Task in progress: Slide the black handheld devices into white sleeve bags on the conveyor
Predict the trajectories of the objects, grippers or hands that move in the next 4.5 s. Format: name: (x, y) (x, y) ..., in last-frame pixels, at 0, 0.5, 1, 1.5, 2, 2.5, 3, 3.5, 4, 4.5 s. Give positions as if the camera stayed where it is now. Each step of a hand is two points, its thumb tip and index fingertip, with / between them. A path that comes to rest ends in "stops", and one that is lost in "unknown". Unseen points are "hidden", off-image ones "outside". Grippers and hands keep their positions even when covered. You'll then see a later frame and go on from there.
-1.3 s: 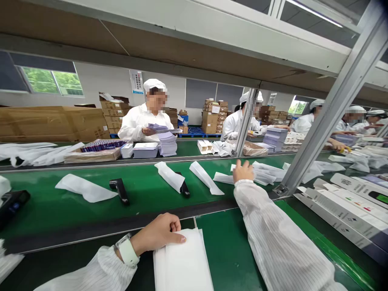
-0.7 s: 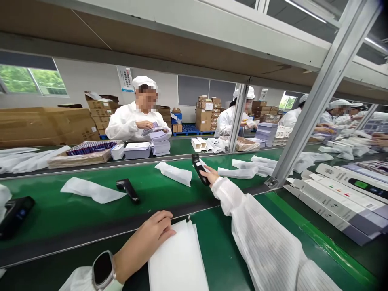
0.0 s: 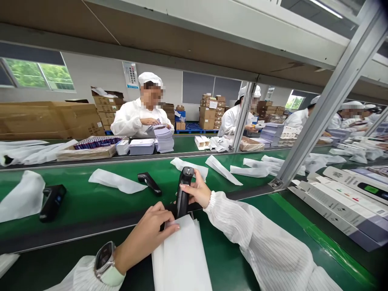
white sleeve bag: (182, 255) (190, 251) (187, 243) (213, 165) (253, 159) stops
black handheld device: (150, 183) (150, 183) (150, 183) (150, 183) (187, 175) (185, 183) (186, 191) (179, 202) hidden hidden
white sleeve bag: hidden hidden hidden (179, 257) (179, 257) (179, 257) (179, 254) (185, 256) (169, 238) (206, 167)
left hand: (180, 226)/(172, 231) (184, 224)/(174, 235) (171, 204)/(162, 210) (186, 225)/(181, 227) (176, 225)/(175, 230) (177, 228)/(170, 235) (181, 218)/(170, 228) (178, 208)/(167, 218) (176, 208)/(168, 221) (175, 207)/(174, 202)
right hand: (181, 186)/(186, 175) (187, 174)/(191, 174) (182, 235)/(173, 226) (222, 164)/(222, 166) (187, 180)/(188, 172) (184, 182)/(192, 161) (181, 178)/(185, 174) (177, 187)/(178, 187) (185, 241)/(173, 228) (217, 157)/(214, 165)

